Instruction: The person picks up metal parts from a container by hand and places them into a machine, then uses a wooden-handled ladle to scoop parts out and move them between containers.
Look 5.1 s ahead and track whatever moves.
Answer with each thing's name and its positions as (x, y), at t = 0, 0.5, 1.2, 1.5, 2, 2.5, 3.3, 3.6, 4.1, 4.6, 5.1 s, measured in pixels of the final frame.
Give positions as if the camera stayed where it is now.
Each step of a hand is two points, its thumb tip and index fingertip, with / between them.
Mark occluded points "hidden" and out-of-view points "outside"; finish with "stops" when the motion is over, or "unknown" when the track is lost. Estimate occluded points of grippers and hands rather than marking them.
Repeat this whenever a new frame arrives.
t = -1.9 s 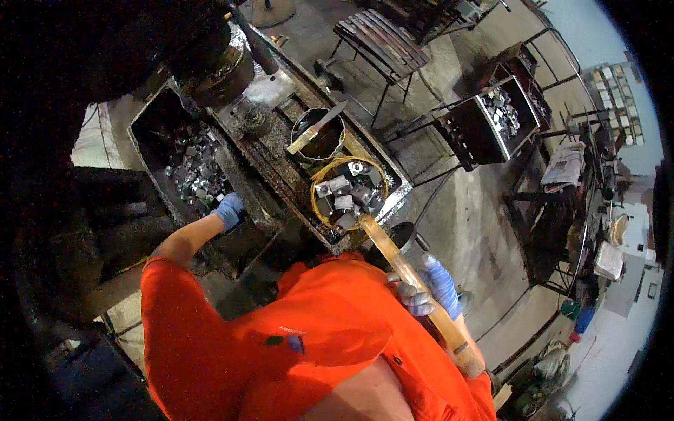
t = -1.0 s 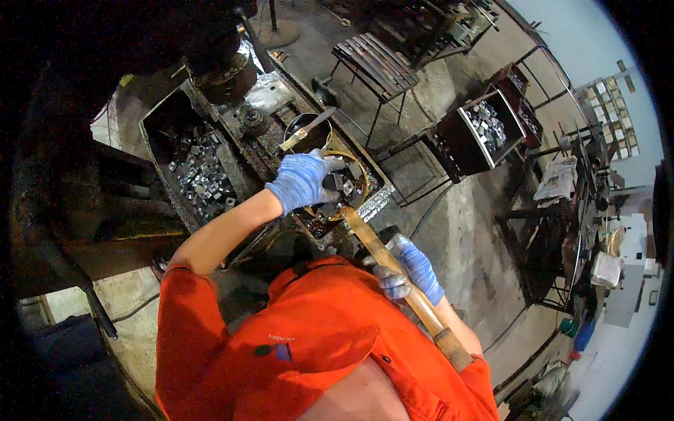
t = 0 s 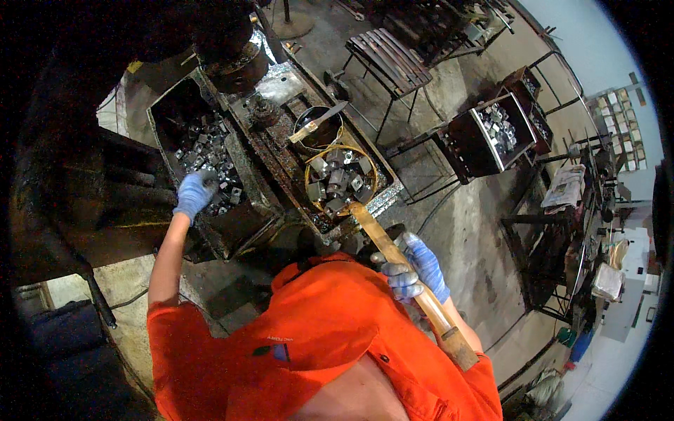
handful of square metal parts: hidden hidden hidden hidden hidden (233, 201) (227, 180) (324, 170) (344, 170) (336, 175) (339, 183)
left hand: (216, 183)/(213, 174) (232, 206)/(238, 203) (234, 204)/(238, 202) (229, 206)/(234, 204) (229, 208)/(231, 207) (233, 205)/(233, 205) (246, 188)/(231, 162) (333, 189)/(326, 154) (350, 190)/(351, 154) (317, 190)/(329, 149) (346, 206)/(356, 170)

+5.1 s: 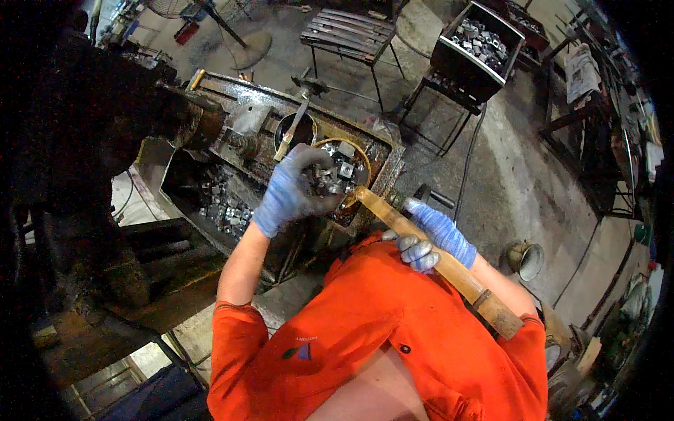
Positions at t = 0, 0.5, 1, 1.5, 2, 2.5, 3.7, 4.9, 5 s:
handful of square metal parts: (319, 181) (348, 170) (345, 168) hidden hidden hidden hidden hidden hidden
left hand: (336, 198)/(329, 161) (357, 190)/(356, 158) (354, 188)/(350, 144) (358, 163)/(355, 145) (340, 147)/(336, 136) (320, 147)/(317, 134) (353, 176)/(366, 167) (362, 152)/(362, 141) (362, 150)/(363, 140)
right hand: (411, 199)/(389, 237) (402, 200)/(385, 237) (398, 199)/(378, 236) (393, 201)/(378, 238) (396, 201)/(380, 237) (401, 201)/(377, 238) (401, 205)/(383, 238) (410, 203)/(399, 231) (412, 202)/(402, 230)

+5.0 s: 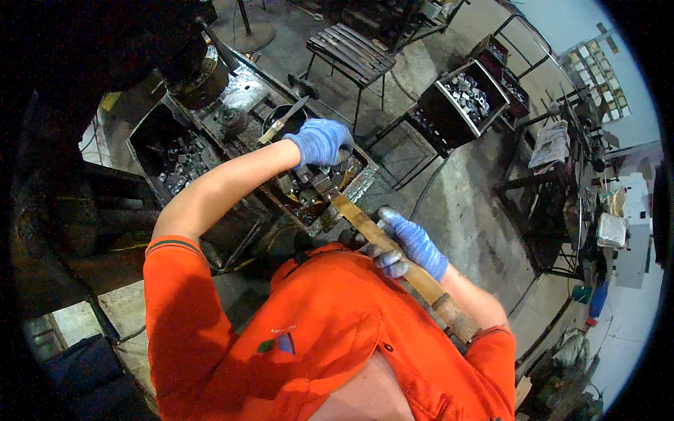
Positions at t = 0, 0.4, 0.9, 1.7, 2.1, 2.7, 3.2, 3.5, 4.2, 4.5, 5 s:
wooden-handled wire ladle: (361, 221) (359, 223) (360, 218) (358, 217) (361, 219) (358, 236) (447, 289) (479, 332) (470, 401) (452, 412) (435, 397)
left hand: (345, 157)/(347, 148) (337, 108)/(336, 98) (268, 127)/(269, 119) (360, 233)/(372, 228) (361, 200)/(376, 199) (367, 223)/(383, 213) (455, 281)/(461, 284) (482, 326)/(482, 328) (465, 397)/(458, 400) (497, 367)/(496, 365) (473, 370)/(476, 368)
right hand: (385, 210)/(371, 233) (384, 211)/(367, 233) (390, 206)/(368, 232) (393, 212)/(373, 239) (392, 219)/(377, 247) (383, 261)/(372, 284) (460, 325)/(439, 334) (486, 362)/(468, 366) (465, 418)/(463, 410) (445, 417)/(443, 411) (429, 403)/(423, 398)

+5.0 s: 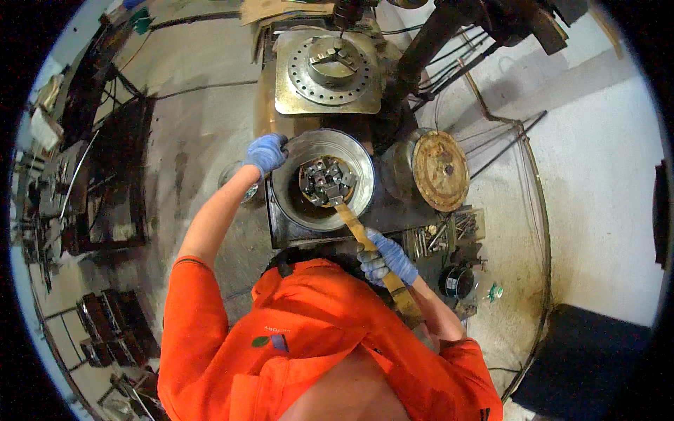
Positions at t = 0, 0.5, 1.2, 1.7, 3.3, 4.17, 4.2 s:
wooden-handled wire ladle: (354, 225) (354, 239) (364, 248) (368, 249) (382, 247) (378, 255) (378, 253)
metal bucket: (322, 180) (347, 199) (355, 212) (361, 216) (370, 227) stops
left hand: (288, 153)/(283, 145) (321, 165)/(323, 155) (327, 176)/(325, 168) (338, 182)/(336, 175) (348, 197)/(346, 187) (345, 196)/(344, 186) (343, 195)/(342, 186)
right hand: (369, 229)/(365, 249) (365, 243)/(357, 259) (370, 250)/(367, 261) (377, 247)/(374, 262) (381, 257)/(393, 265) (386, 256)/(384, 271) (386, 255)/(385, 270)

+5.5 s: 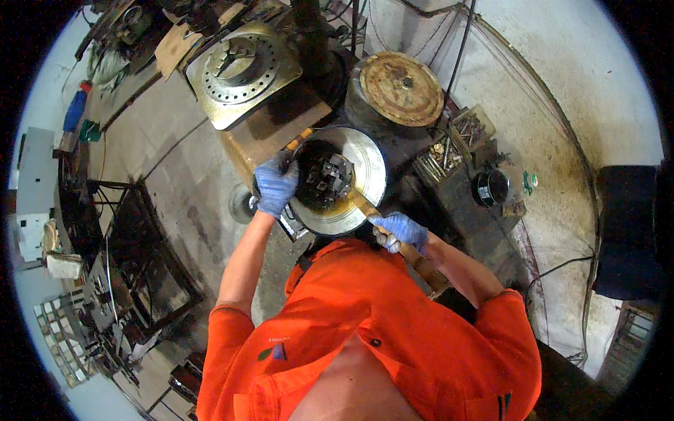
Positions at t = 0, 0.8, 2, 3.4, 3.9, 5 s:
right hand: (372, 218)/(380, 234) (372, 217)/(378, 233) (367, 224)/(381, 236) (363, 227)/(375, 239) (375, 206)/(390, 221) (363, 209)/(375, 225)

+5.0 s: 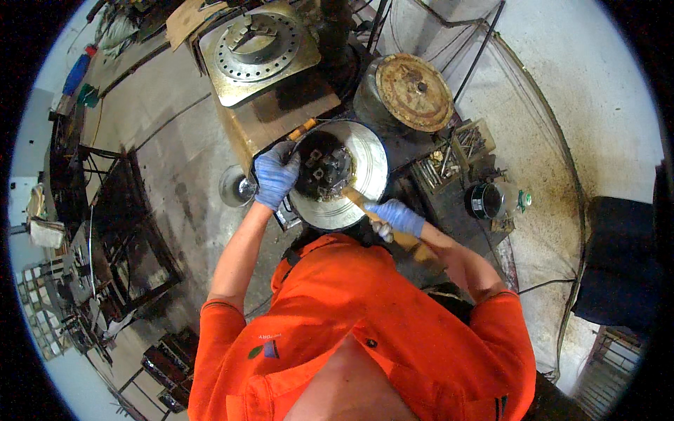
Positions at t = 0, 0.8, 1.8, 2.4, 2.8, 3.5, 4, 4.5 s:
wooden-handled wire ladle: (365, 205) (363, 217) (358, 207) (359, 209) (366, 203) (355, 214) (357, 204) (350, 210)
metal bucket: (336, 174) (339, 180) (330, 172) (332, 176) (332, 176) (334, 176) (327, 171) (324, 166)
left hand: (297, 154)/(295, 145) (303, 154)/(301, 145) (291, 149)/(288, 142) (296, 152)/(292, 144) (294, 156)/(292, 146) (298, 151)/(296, 143) (287, 150)/(285, 143) (286, 144)/(282, 136)

